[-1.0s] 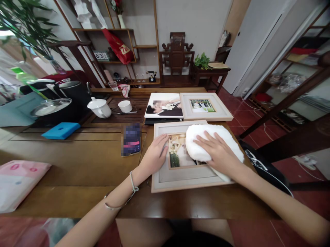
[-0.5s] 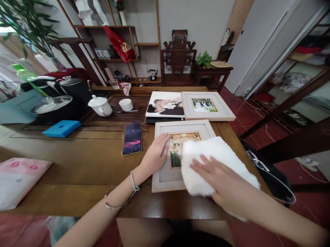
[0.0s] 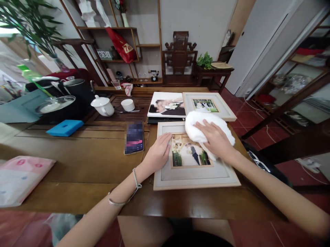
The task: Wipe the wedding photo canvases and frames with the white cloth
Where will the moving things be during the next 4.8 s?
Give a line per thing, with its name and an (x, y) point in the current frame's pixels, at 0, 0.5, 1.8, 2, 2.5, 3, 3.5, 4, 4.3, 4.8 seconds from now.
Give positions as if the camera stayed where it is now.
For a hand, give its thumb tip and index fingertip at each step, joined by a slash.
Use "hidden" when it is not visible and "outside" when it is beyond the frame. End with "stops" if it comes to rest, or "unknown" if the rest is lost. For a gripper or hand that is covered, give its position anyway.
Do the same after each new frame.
white fluffy cloth: (209, 131) (205, 178) (197, 144) (192, 156) (203, 128) (178, 124) (229, 168) (207, 131) (216, 162) (215, 132)
left hand: (170, 145)/(174, 135) (168, 143)/(173, 135) (168, 143)/(173, 135) (168, 143)/(173, 135) (174, 155)/(176, 140) (174, 154)/(177, 142) (173, 154)/(175, 137) stops
right hand: (206, 141)/(193, 127) (209, 197)/(182, 179) (194, 159)/(180, 147) (190, 174)/(173, 161) (212, 138)/(193, 131) (188, 138)/(170, 133) (238, 185)/(207, 170) (213, 142)/(202, 130) (223, 179)/(205, 164) (213, 143)/(206, 127)

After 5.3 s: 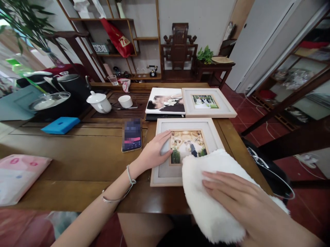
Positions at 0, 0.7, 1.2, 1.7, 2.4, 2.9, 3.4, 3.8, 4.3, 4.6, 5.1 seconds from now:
white fluffy cloth: (223, 194) (212, 142) (214, 136) (210, 166) (191, 148) (191, 193) (212, 141) (207, 147) (211, 142) (200, 128) (201, 161)
left hand: (171, 150)/(174, 134) (172, 150)/(174, 134) (172, 150)/(173, 134) (171, 148)/(173, 134) (167, 141)/(173, 134) (171, 145)/(173, 134) stops
right hand: (232, 212)/(200, 187) (212, 156)/(192, 141) (216, 146)/(197, 131) (216, 184)/(186, 167) (182, 163)/(174, 148) (184, 214)/(169, 199) (216, 151)/(199, 140) (215, 166)/(193, 151) (213, 152)/(198, 140) (201, 142)/(188, 130) (211, 175)/(187, 161)

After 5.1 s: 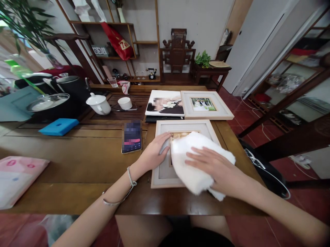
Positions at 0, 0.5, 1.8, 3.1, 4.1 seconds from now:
white fluffy cloth: (200, 162) (187, 140) (203, 129) (193, 175) (207, 133)
left hand: (168, 147)/(173, 135) (163, 146)/(171, 134) (169, 148)/(174, 142) stops
right hand: (210, 176)/(186, 162) (184, 152)/(169, 145) (204, 139)/(188, 133) (205, 189)/(176, 179) (220, 143)/(204, 131)

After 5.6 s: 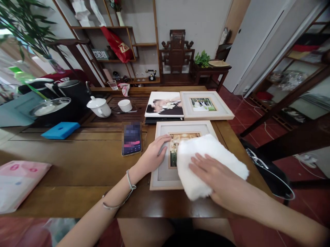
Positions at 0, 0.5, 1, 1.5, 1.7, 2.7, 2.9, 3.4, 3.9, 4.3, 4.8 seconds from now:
white fluffy cloth: (209, 165) (207, 135) (198, 157) (205, 135) (205, 125) (182, 165) (186, 195) (209, 145) (182, 133) (225, 156) (202, 134)
left hand: (166, 147)/(172, 141) (167, 147)/(173, 141) (166, 146)/(172, 138) (165, 146)/(173, 138) (165, 146)/(172, 138) (162, 141)/(168, 135) (163, 142)/(168, 136) (170, 152)/(174, 143) (166, 151)/(165, 147) (168, 150)/(172, 141) (167, 145)/(170, 135)
right hand: (214, 186)/(189, 166) (210, 145)/(194, 133) (203, 175)/(182, 162) (215, 141)/(198, 131) (206, 135)/(193, 126) (173, 181)/(167, 172) (179, 218)/(167, 199) (217, 156)/(195, 147) (187, 148)/(171, 144) (236, 169)/(209, 160) (195, 148)/(185, 138)

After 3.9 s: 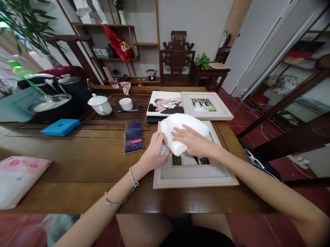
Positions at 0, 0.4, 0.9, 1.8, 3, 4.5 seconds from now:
white fluffy cloth: (183, 132) (224, 155) (202, 133) (215, 131) (210, 135) (201, 178)
left hand: (167, 149)/(167, 145) (170, 148)/(173, 139) (169, 143)/(171, 133) (172, 149)/(175, 137) (169, 146)/(173, 135) (170, 148)/(173, 134)
right hand: (188, 147)/(173, 143) (235, 167)/(209, 158) (196, 146)/(186, 137) (217, 141)/(203, 129) (216, 147)/(200, 139) (219, 191)/(191, 183)

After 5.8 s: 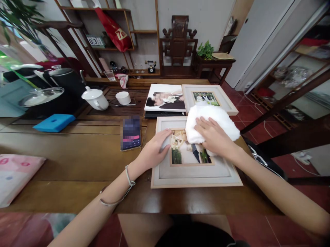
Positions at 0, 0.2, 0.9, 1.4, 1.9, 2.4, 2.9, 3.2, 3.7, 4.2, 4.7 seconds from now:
white fluffy cloth: (210, 126) (217, 156) (208, 131) (219, 184) (184, 167) (228, 168) (187, 124) (190, 138) (230, 127) (234, 170) (218, 133)
left hand: (169, 145)/(174, 131) (169, 145)/(173, 131) (169, 144)/(173, 131) (166, 141)/(171, 130) (167, 138)/(170, 130) (171, 147)/(172, 130) (172, 147)/(170, 130) stops
right hand: (208, 139)/(195, 130) (219, 173)/(195, 160) (201, 141)/(188, 132) (226, 199)/(192, 184) (170, 182)/(164, 169) (234, 185)/(204, 171) (189, 133)/(176, 129) (195, 149)/(177, 147) (232, 136)/(214, 128) (240, 189)/(208, 168) (218, 149)/(199, 137)

